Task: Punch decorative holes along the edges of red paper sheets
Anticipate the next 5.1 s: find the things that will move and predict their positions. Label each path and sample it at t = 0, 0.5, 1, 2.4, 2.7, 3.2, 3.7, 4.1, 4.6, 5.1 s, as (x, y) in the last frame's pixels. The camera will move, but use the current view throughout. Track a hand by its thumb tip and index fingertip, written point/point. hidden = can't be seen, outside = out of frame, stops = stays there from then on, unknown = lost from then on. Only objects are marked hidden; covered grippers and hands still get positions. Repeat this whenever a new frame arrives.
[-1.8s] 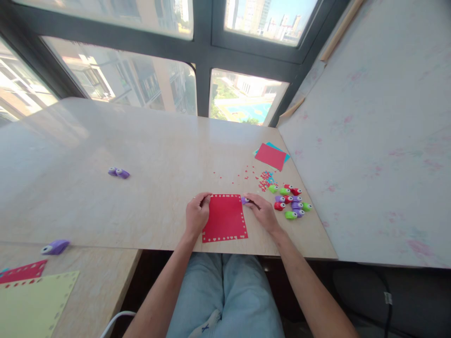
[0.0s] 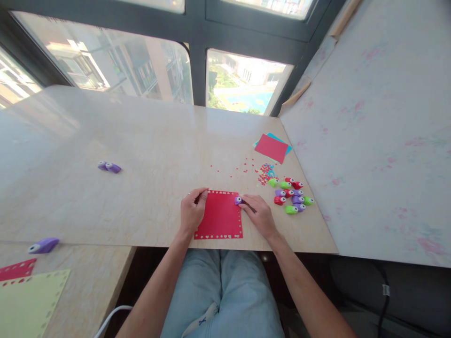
right hand: (241, 204)/(238, 197) (243, 206)/(240, 198) (243, 205)/(239, 197) (240, 196)/(249, 205) (239, 198)/(249, 206) (239, 198)/(250, 207) (237, 199)/(251, 207) (237, 199)/(251, 207) (237, 199)/(250, 208) (243, 202)/(246, 199)

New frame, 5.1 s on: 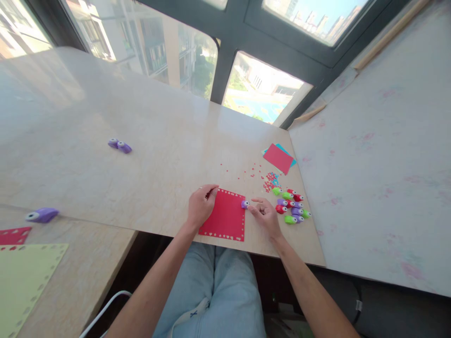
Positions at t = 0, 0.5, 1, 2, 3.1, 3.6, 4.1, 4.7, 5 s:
red paper sheet with punched border: (224, 215) (224, 212) (224, 214) (224, 218) hidden hidden (223, 224) (225, 217) (226, 217)
small purple craft punch: (245, 204) (268, 193) (263, 194) (249, 187) (131, 166) (125, 164) stops
right hand: (250, 205)/(251, 202) (264, 193)/(267, 191) (261, 196)/(262, 191) (247, 189)/(249, 186) (133, 170)/(132, 170) (126, 168)/(126, 167) (162, 165)/(160, 162) (270, 205)/(271, 198) (278, 218)/(279, 206)

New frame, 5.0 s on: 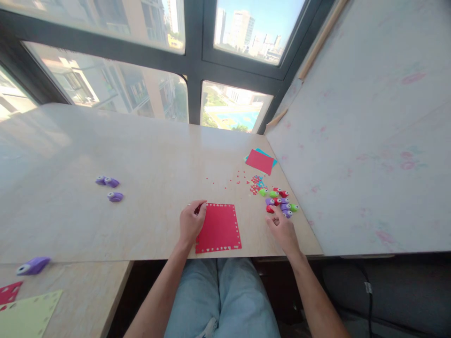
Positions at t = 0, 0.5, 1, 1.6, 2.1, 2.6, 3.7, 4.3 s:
small red craft punch: (271, 209) (272, 211) (271, 214) (268, 214) (267, 215) (259, 214) stops
right hand: (269, 217)/(269, 206) (270, 217)/(270, 207) (270, 219)/(268, 214) (267, 216)/(268, 209) (265, 216)/(265, 211) (258, 214)/(260, 209) (253, 215)/(256, 208) (255, 216)/(256, 208)

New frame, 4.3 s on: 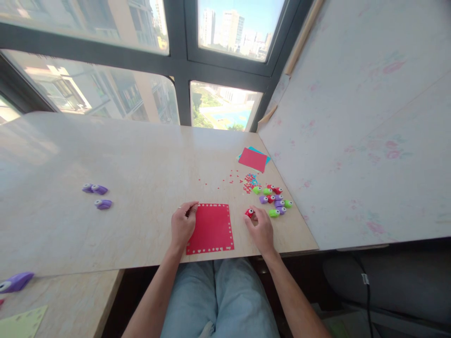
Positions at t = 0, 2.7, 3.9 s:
small red craft punch: (250, 213) (250, 251) (240, 210)
right hand: (248, 215)/(249, 207) (397, 222)/(388, 152) (243, 213)/(238, 206)

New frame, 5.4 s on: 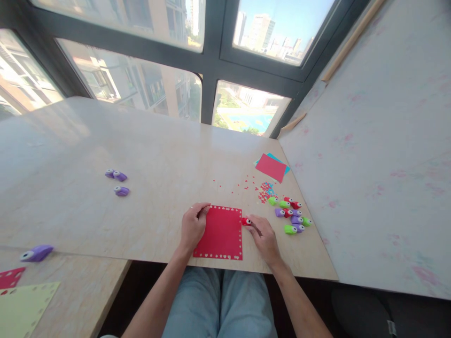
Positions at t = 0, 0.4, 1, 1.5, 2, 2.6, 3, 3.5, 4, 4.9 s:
right hand: (249, 225)/(245, 216) (248, 226)/(244, 217) (248, 226)/(245, 217) (245, 229)/(242, 220) (244, 228)/(241, 218) (244, 227)/(242, 218) (244, 227)/(241, 218) (242, 228)/(241, 218) (261, 220)/(254, 219) (264, 222)/(266, 206)

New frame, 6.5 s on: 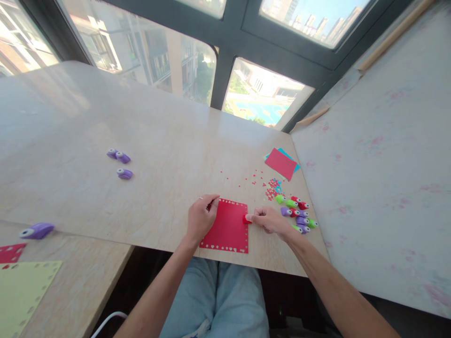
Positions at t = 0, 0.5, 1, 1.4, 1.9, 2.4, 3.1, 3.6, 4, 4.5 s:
red paper sheet with punched border: (226, 225) (226, 226) (226, 226) (228, 226) (231, 224) (230, 224) (229, 223) (233, 216) stops
small red craft punch: (247, 219) (248, 218) (247, 219) (248, 219) (252, 216) (251, 217) (253, 217) (254, 214) (254, 214) (258, 212)
left hand: (217, 199)/(220, 198) (217, 200)/(220, 198) (216, 200)/(220, 198) (217, 200)/(220, 197) (216, 201)/(220, 199) (216, 200)/(220, 198) (215, 196)/(216, 191) (211, 195)/(213, 191) (211, 196)/(214, 193) (216, 203)/(218, 193)
right hand: (246, 216)/(260, 222) (245, 216)/(260, 222) (247, 217)/(258, 224) (253, 217)/(253, 214) (252, 220)/(249, 213) (250, 220)/(249, 212) (252, 221)/(251, 212) (255, 218)/(256, 210) (252, 218)/(254, 209) (258, 215)/(258, 208)

